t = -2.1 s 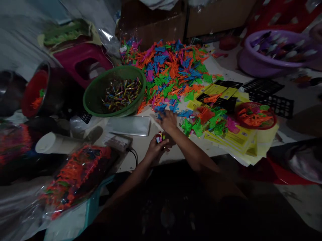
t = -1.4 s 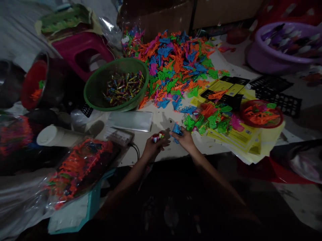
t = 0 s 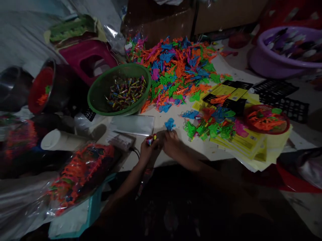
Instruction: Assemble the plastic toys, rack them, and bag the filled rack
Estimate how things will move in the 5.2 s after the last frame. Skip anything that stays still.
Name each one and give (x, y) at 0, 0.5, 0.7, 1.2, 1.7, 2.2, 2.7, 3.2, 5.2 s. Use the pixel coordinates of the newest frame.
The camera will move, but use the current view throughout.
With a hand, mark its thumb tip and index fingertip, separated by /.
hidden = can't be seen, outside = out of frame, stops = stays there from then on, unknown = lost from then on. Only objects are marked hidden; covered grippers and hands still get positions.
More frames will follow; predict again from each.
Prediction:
bunch of shiny colored toy sticks: (151, 139) (150, 140) (160, 144) (171, 150) (160, 139) (149, 136) (165, 142) (168, 144) hidden
blue plastic toy figure: (170, 125) (171, 155) (188, 150) (190, 146) (220, 113) hidden hidden hidden hidden
blue plastic toy figure: (165, 108) (165, 108) (165, 108) (165, 108) (165, 108) (162, 128) (177, 143) (185, 139) hidden
left hand: (159, 139)/(156, 136) (158, 140)/(155, 137) (167, 146)/(164, 140) (182, 155)/(179, 148) (169, 139)/(166, 136) (156, 135)/(154, 132) (173, 141)/(171, 143) (177, 144)/(176, 142) (187, 119)/(187, 118)
right hand: (161, 141)/(162, 133) (176, 163)/(169, 160) (185, 152)/(183, 152) (187, 142)/(185, 145) (207, 110)/(215, 105) (164, 132)/(164, 122) (182, 141)/(181, 138) (186, 133)/(189, 138) unknown

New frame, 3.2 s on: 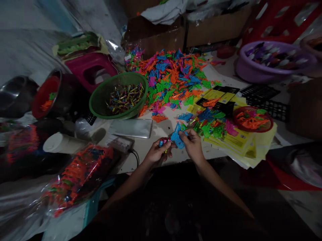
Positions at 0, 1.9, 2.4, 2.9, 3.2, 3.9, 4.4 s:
bunch of shiny colored toy sticks: (164, 143) hidden hidden (163, 127) (167, 145) (171, 146) hidden
orange plastic toy figure: (159, 118) hidden hidden (181, 135) (182, 160) (180, 139) hidden
left hand: (172, 142)/(171, 142) (182, 122)/(183, 121) (194, 125)/(195, 123) (173, 128)/(173, 127) (174, 144)/(174, 148) (178, 146)/(179, 143) (155, 114)/(155, 110)

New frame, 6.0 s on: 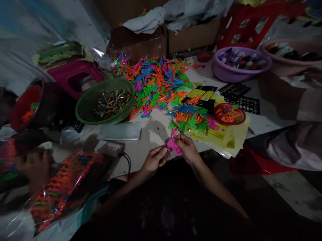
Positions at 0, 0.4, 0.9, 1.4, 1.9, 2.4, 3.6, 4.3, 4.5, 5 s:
bunch of shiny colored toy sticks: hidden hidden hidden hidden (167, 133) (170, 135) (166, 140) (163, 135) (164, 138) (164, 139)
right hand: (172, 139)/(173, 140) (174, 136)/(175, 139) (187, 129)/(190, 123) (190, 128)/(190, 126) (167, 131)/(167, 130) (177, 129)/(174, 132) (166, 126)/(166, 129) (170, 127)/(169, 127) (169, 130)/(170, 133) (172, 131)/(176, 137)

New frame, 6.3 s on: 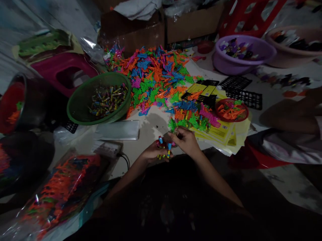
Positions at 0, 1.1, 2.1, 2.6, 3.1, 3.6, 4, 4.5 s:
bunch of shiny colored toy sticks: (165, 148) (160, 146) (163, 152) (162, 147) (154, 134) (150, 133) (152, 129) (154, 137)
green plastic toy piece: hidden hidden hidden hidden hidden (169, 92) (163, 124) (171, 124)
left hand: (169, 151)/(170, 144) (161, 142)/(165, 141) (163, 145)/(171, 151) (162, 136)/(167, 137) (159, 132)/(159, 130) (155, 129)/(155, 130) (156, 126)/(157, 126) (160, 134)/(161, 132)
right hand: (170, 134)/(178, 140) (176, 129)/(177, 135) (168, 142)/(166, 144) (163, 145)/(158, 139) (161, 117)/(159, 114) (171, 94)/(174, 96) (162, 126)/(165, 128) (171, 123)/(173, 127)

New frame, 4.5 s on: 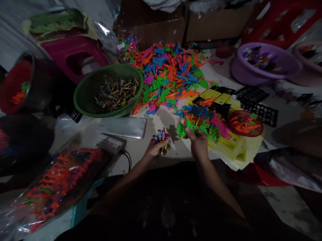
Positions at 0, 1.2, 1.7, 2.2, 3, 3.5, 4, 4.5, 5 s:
bunch of shiny colored toy sticks: (162, 141) (162, 139) (161, 134) (157, 136) (150, 138) (161, 137) (164, 142) (170, 147) (168, 147)
orange plastic toy figure: hidden hidden hidden (166, 128) (163, 131) (174, 138) (179, 145) (184, 141) (184, 142)
blue plastic toy figure: hidden hidden hidden (163, 139) (165, 130) stops
left hand: (170, 138)/(169, 136) (167, 138)/(166, 136) (166, 136)/(165, 131) unknown
right hand: (183, 129)/(184, 133) (202, 102)/(209, 97) (165, 100)/(173, 97) (169, 130)/(166, 124) (165, 134)/(165, 127) (178, 139)/(171, 138) (182, 139)/(183, 140) (189, 134)/(191, 138) (189, 136)/(191, 139)

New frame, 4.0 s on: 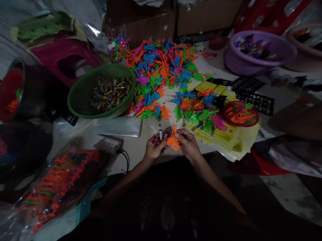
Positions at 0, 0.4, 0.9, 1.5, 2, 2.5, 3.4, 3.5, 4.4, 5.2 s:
bunch of shiny colored toy sticks: (159, 138) (165, 142) (163, 143) (152, 134) (153, 132) (160, 138) (164, 139) (164, 139) (157, 137) (155, 141)
orange plastic toy figure: (174, 140) (179, 136) (178, 136) (189, 114) hidden hidden hidden hidden hidden hidden
green plastic toy figure: hidden (164, 134) (164, 134) (164, 134) (164, 130) (174, 129) (176, 133) (176, 133) (167, 131) (172, 140)
pink plastic toy figure: hidden hidden hidden (171, 137) (167, 130) (180, 127) (183, 130) (183, 130) (171, 134) (175, 142)
left hand: (170, 138)/(167, 138) (174, 145)/(171, 141) (173, 144)/(170, 142) (162, 137)/(160, 134) (162, 132)/(159, 131) (171, 139)/(167, 129) (169, 140)/(170, 130) (168, 140)/(170, 130) (169, 136)/(165, 127) (168, 137)/(168, 139)
right hand: (175, 134)/(177, 134) (183, 128)/(185, 132) (182, 130)/(184, 133) (187, 117)/(192, 115) (169, 131)/(170, 126) (176, 128)/(183, 136) (179, 131)/(189, 139) (178, 131)/(189, 139) (167, 140)/(166, 129) (176, 144)/(177, 141)

